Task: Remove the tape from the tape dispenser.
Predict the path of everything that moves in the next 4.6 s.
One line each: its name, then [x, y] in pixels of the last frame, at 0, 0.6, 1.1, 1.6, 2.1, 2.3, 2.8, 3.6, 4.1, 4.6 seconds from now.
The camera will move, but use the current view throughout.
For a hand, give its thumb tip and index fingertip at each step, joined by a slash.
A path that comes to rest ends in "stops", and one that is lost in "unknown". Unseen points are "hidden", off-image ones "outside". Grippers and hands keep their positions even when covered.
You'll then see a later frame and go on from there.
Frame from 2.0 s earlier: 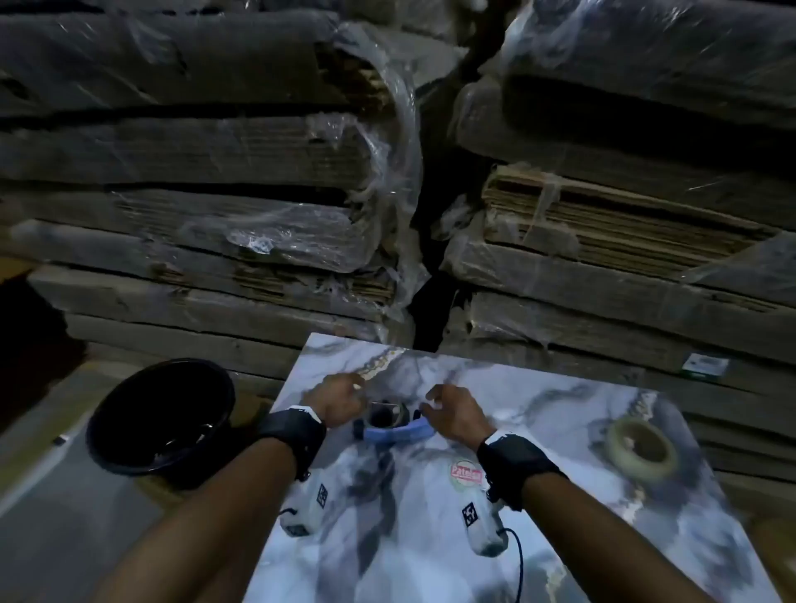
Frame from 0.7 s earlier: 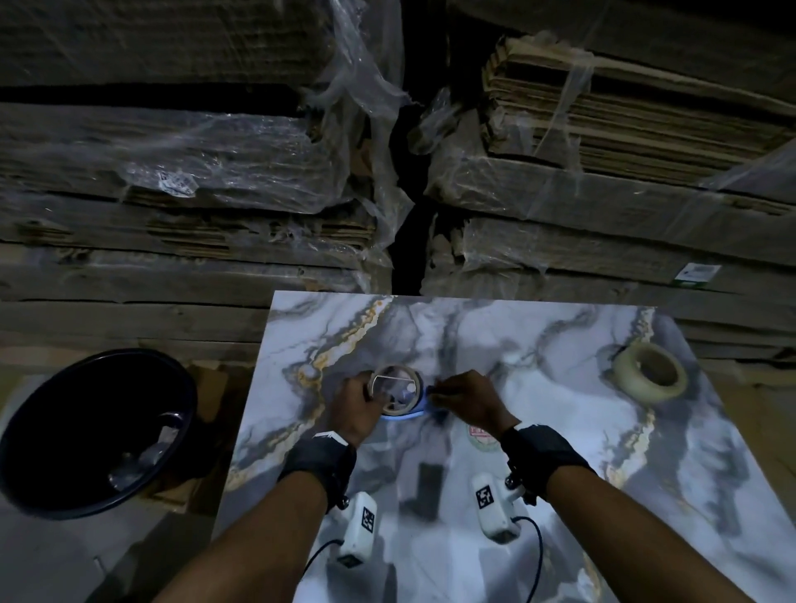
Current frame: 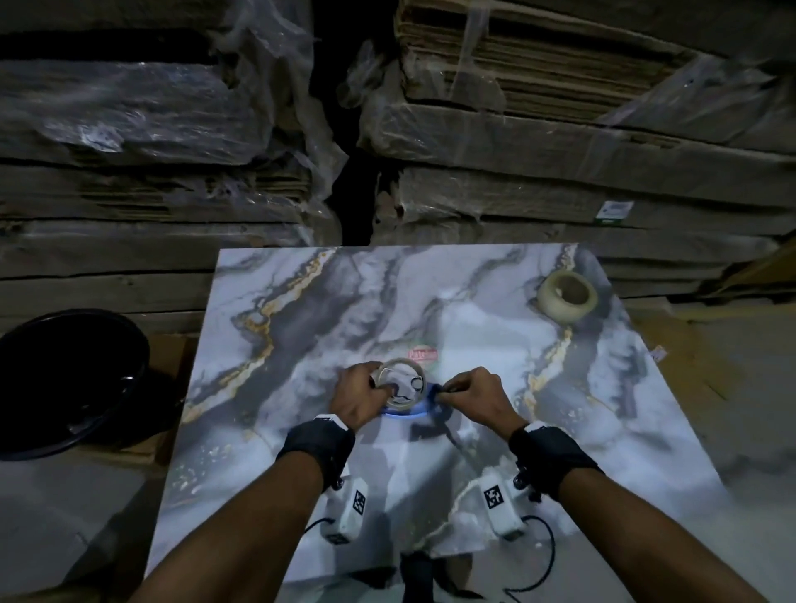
blue tape dispenser: [414, 400] [447, 419] [448, 429] [447, 430] [447, 433] [448, 434] [445, 441] [451, 439] [449, 442] [440, 445]
nearly empty tape roll: [400, 384] [431, 407] [441, 402] [448, 399] [453, 397] [452, 395] [454, 408] [506, 405] [493, 406] [457, 374]
left hand: [391, 390]/[393, 376] [412, 407]/[414, 378] [429, 408]/[429, 379] [445, 394]/[439, 369] [434, 368]/[439, 377] [421, 388]/[432, 375] [418, 396]/[429, 381] [421, 429]/[427, 416] [414, 442]/[421, 435] [396, 410]/[400, 407]
right hand: [442, 398]/[443, 395] [469, 429]/[474, 415] [456, 425]/[454, 379] [462, 409]/[458, 378] [461, 392]/[452, 375] [462, 397]/[455, 376] [475, 415]/[465, 391] [519, 413]/[513, 392] [505, 413]/[500, 393] [470, 378]/[467, 365]

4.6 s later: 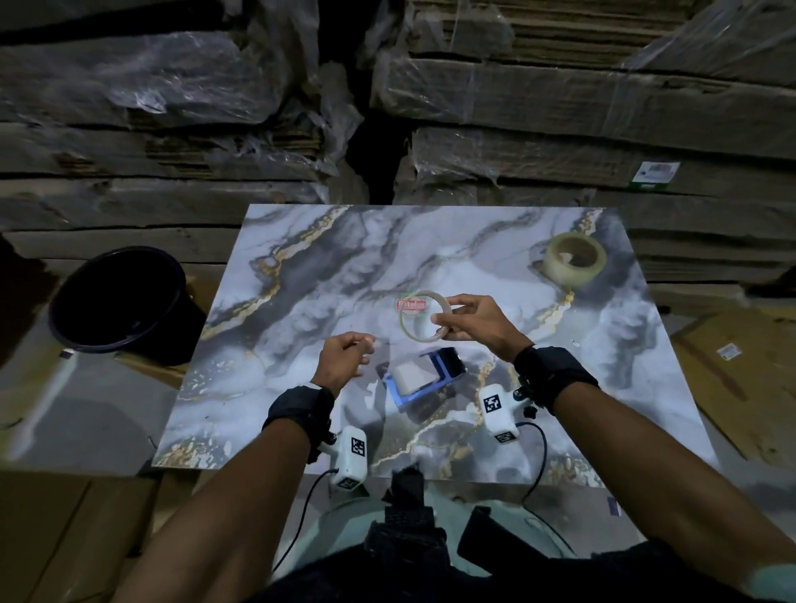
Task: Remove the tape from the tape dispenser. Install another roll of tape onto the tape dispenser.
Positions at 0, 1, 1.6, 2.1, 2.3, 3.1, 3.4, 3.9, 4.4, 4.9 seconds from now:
blue tape dispenser: [422, 377] [422, 377] [422, 377] [422, 377] [422, 377] [426, 373] [427, 370] [428, 364] [423, 347] [419, 343]
nearly empty tape roll: [424, 316] [322, 256] [313, 248] [309, 242] stops
left hand: [368, 345]/[374, 344] [291, 260]/[297, 247] [277, 251]/[287, 235] [287, 244]/[286, 234] [306, 255]/[303, 238] [406, 402]/[410, 353] [411, 398]/[405, 368] [410, 347]/[405, 335] [412, 318]/[409, 309] [416, 313]/[414, 319]
right hand: [434, 319]/[439, 310] [314, 246]/[320, 255] [308, 240]/[314, 243] [333, 255]/[340, 247] [372, 266]/[366, 261] [456, 387]/[446, 348] [451, 387]/[443, 348] [450, 362]/[455, 361] [448, 348]/[451, 347] [447, 342]/[450, 345]

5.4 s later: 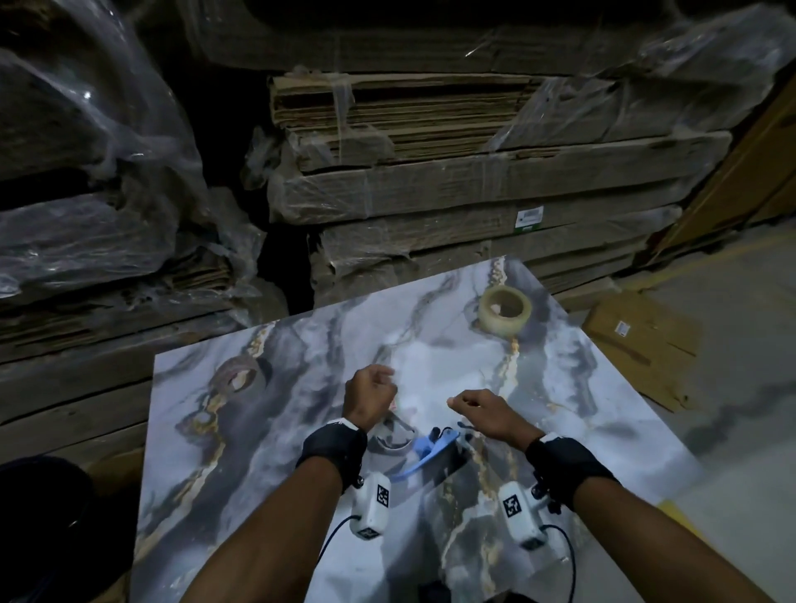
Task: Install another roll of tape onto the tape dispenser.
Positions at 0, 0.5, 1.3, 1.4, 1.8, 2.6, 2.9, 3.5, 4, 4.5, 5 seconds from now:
full yellowish clear tape roll: [505, 311] [503, 309] [490, 323] [489, 326] [467, 340] [434, 339] [438, 344] [436, 346] [431, 345] [436, 354] [435, 358]
left hand: [390, 388]/[399, 378] [462, 343]/[474, 336] [493, 306]/[476, 291] [491, 303]/[481, 289] [478, 317]/[468, 318] [458, 347]/[427, 310] [457, 347]/[430, 311] [455, 354]/[429, 314] [421, 318]/[429, 330] [440, 339]/[430, 320] [453, 351]/[431, 324]
right hand: [452, 402]/[466, 420] [508, 318]/[508, 319] [505, 313]/[496, 310] [505, 312]/[497, 306] [489, 313]/[476, 319] [463, 332]/[455, 308] [463, 332]/[455, 310] [462, 329]/[452, 318] [455, 336]/[447, 316] [458, 335]/[449, 319] [457, 335]/[445, 326]

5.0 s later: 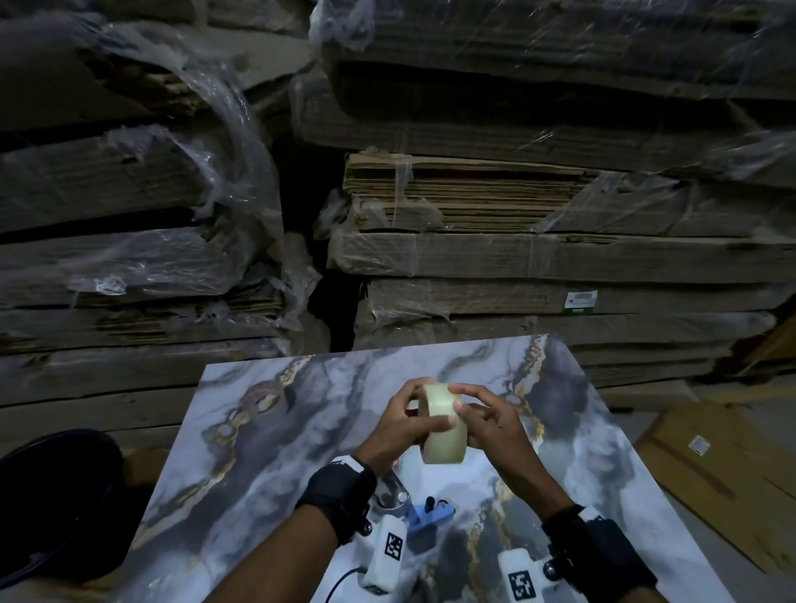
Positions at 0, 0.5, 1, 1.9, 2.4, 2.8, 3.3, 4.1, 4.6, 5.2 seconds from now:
full yellowish clear tape roll: [442, 423] [442, 424] [450, 441] [431, 449] [409, 448] [411, 454] [413, 447] [404, 439] [395, 433] [384, 431]
left hand: [452, 417]/[439, 386] [455, 424]/[441, 394] [460, 464]/[453, 404] [443, 470]/[443, 408] [414, 454]/[429, 413] [413, 465]/[430, 422] [404, 455]/[440, 432] [384, 401]/[404, 416] [385, 407]/[382, 433] [373, 405]/[373, 433]
right hand: [459, 402]/[450, 390] [457, 409]/[456, 393] [463, 392]/[455, 400] [457, 419]/[450, 421] [464, 405]/[465, 406] [447, 434]/[448, 446] [462, 424]/[476, 433] [450, 425]/[446, 424] [441, 433]/[441, 434] [441, 439]/[441, 440]

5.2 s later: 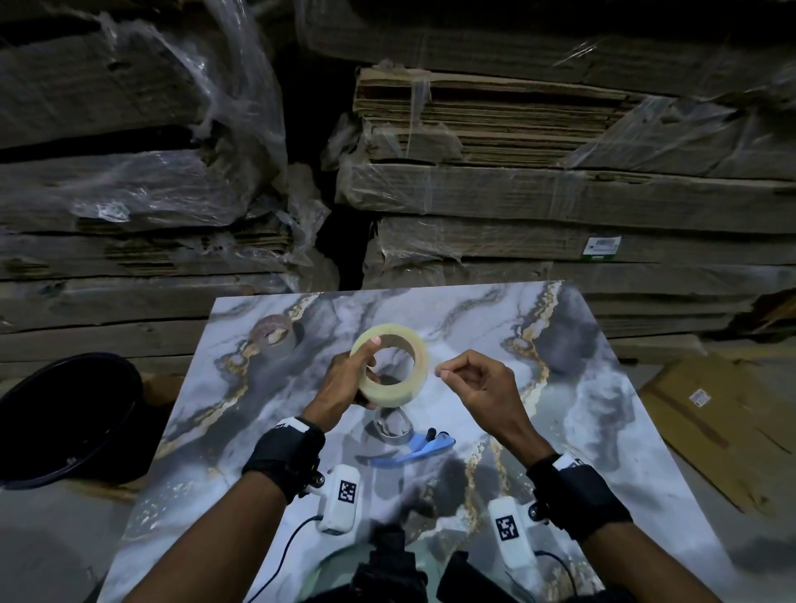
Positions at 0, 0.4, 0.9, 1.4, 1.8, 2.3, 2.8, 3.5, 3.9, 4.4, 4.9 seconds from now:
blue tape dispenser: [409, 446] [409, 446] [409, 446] [409, 446] [409, 446] [409, 446] [409, 446] [451, 412] stops
full yellowish clear tape roll: [389, 364] [397, 373] [380, 378] [378, 402] [392, 423] [395, 435] [393, 423] stops
left hand: [379, 338]/[379, 366] [384, 346]/[386, 370] [368, 354]/[376, 372] [363, 385]/[365, 386] [377, 415]/[382, 396] [375, 445]/[394, 397] [375, 419]/[399, 386] [385, 404]/[405, 385] [380, 406]/[401, 387] [388, 399]/[401, 388] [383, 405]/[407, 391]
right hand: [445, 375]/[446, 375] [443, 384]/[452, 390] [429, 392]/[445, 400] [435, 418]/[445, 423] [453, 417]/[460, 420] [453, 420]/[451, 420] [455, 421]/[441, 428] [451, 425]/[438, 436] [445, 422]/[436, 427] [450, 420]/[433, 413] [446, 428]/[433, 409]

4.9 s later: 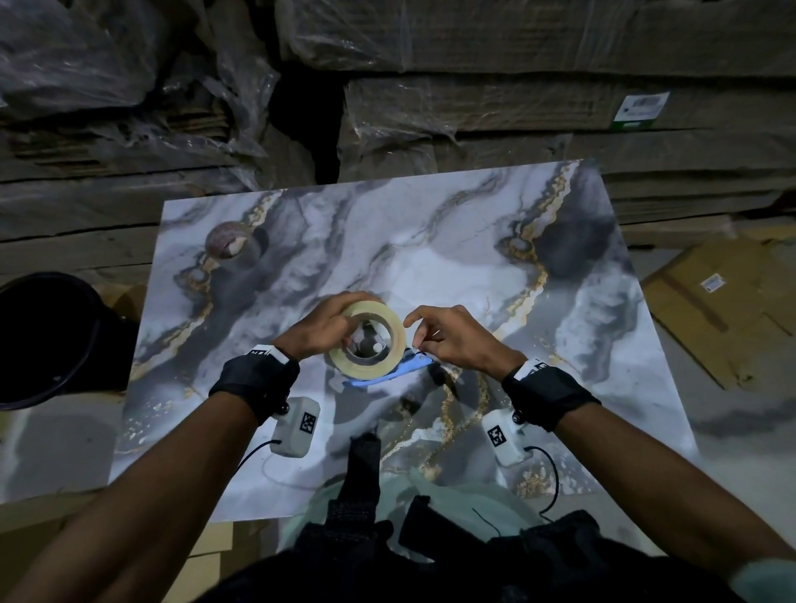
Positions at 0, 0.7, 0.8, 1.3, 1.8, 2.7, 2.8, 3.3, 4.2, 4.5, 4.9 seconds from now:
blue tape dispenser: [403, 367] [407, 371] [404, 370] [402, 374] [402, 378] [407, 378] [406, 378] [408, 387] [402, 396] [399, 398] [395, 399]
full yellowish clear tape roll: [367, 339] [369, 345] [369, 344] [369, 345] [371, 349] [371, 354] [371, 355] [370, 359] [366, 363] [364, 365] [361, 371]
left hand: [350, 327]/[380, 309] [355, 334]/[382, 313] [352, 332]/[380, 309] [355, 334]/[382, 313] [357, 340]/[391, 319] [360, 344]/[383, 317] [372, 341]/[385, 319] [364, 347]/[390, 329] [370, 344]/[391, 332] [371, 341]/[389, 334] [356, 355]/[384, 337]
right hand: [422, 347]/[408, 328] [433, 347]/[397, 305] [431, 360]/[404, 324] [424, 367]/[413, 355] [430, 371]/[413, 364] [428, 355]/[418, 350] [430, 357]/[419, 356] [428, 370]/[417, 372] [412, 401]/[404, 382] [412, 399]/[400, 384] [412, 401]/[401, 393]

